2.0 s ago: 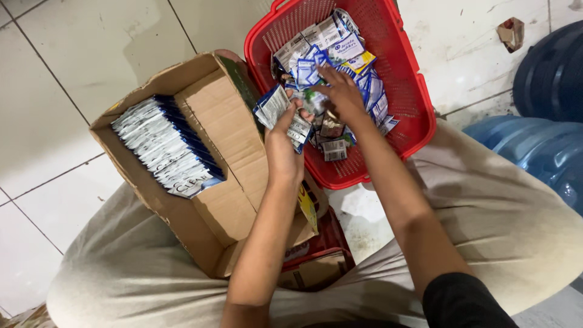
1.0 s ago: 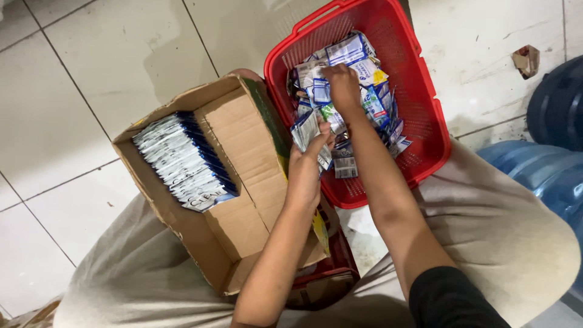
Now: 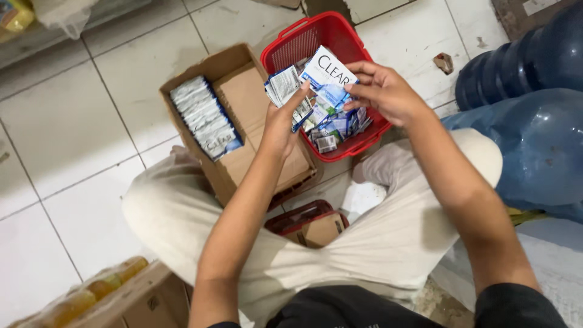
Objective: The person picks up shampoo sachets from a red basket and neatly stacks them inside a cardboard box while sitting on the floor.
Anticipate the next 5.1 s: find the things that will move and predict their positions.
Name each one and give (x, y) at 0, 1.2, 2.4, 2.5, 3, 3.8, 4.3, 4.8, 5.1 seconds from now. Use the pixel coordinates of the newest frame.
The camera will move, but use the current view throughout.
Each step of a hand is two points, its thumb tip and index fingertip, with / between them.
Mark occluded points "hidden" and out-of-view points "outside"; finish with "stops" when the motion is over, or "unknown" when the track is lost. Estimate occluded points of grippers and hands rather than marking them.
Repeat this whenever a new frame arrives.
stack of Clear shampoo sachets: (287, 94) (275, 101) (247, 112) (245, 105) (228, 130) (236, 130) (235, 130) (238, 129) (233, 132)
left hand: (304, 87)/(304, 76) (277, 85)/(292, 81) (233, 117)/(243, 110) (223, 121)/(221, 110) (217, 150)/(183, 123) (231, 139)/(211, 109) (232, 139)/(214, 107) (231, 136)/(210, 109) (229, 135)/(213, 109)
right hand: (347, 87)/(339, 70) (288, 131)/(281, 99) (250, 125)/(244, 106) (249, 111)/(243, 96) (234, 141)/(219, 130) (240, 141)/(226, 101) (241, 140)/(223, 103) (244, 140)/(238, 96) (231, 143)/(229, 97)

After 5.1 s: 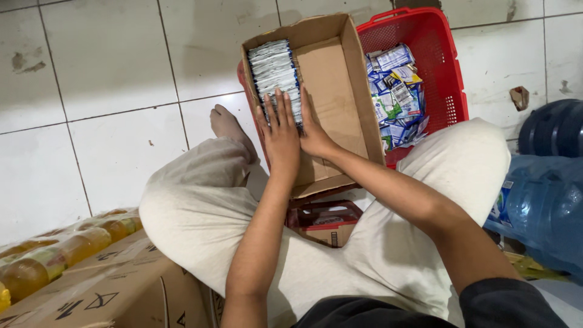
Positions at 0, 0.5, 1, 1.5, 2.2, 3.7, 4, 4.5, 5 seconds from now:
stack of Clear shampoo sachets: (290, 118) (291, 123) (282, 123) (281, 133) stops
fanned bunch of white and blue Clear sachets: hidden hidden hidden hidden hidden hidden (409, 105) (418, 112) (483, 97)
left hand: (289, 122)/(285, 91) (287, 122)/(283, 92) (297, 131)/(307, 99) (405, 123)/(445, 90) (403, 117)/(408, 91) (394, 130)/(399, 102) (392, 130)/(401, 102) (398, 127)/(412, 97) (428, 108)/(422, 86)
right hand: (288, 130)/(305, 83) (306, 134)/(319, 86) (411, 109)/(434, 75) (435, 130)/(449, 107) (394, 122)/(398, 99) (389, 127)/(404, 109) (392, 121)/(399, 103) (414, 118)/(412, 107) (491, 110)/(494, 92)

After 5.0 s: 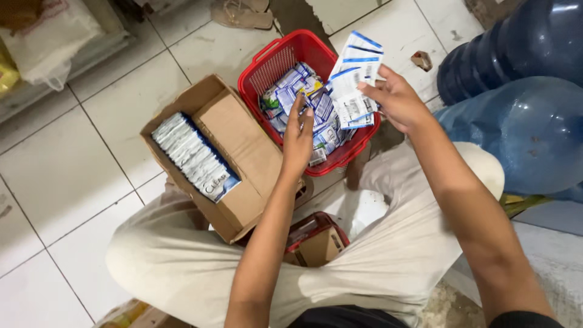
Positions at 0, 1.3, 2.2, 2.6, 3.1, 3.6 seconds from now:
fanned bunch of white and blue Clear sachets: (355, 80) (292, 100) (246, 129) (265, 124) (273, 133) (271, 127)
left hand: (310, 112)/(301, 95) (275, 111)/(291, 103) (227, 136)/(238, 124) (246, 132)/(252, 127) (250, 131)/(262, 127) (240, 130)/(253, 122)
right hand: (362, 90)/(359, 73) (304, 119)/(327, 95) (266, 134)/(267, 125) (286, 112)/(282, 93) (284, 126)/(279, 110) (284, 116)/(281, 104)

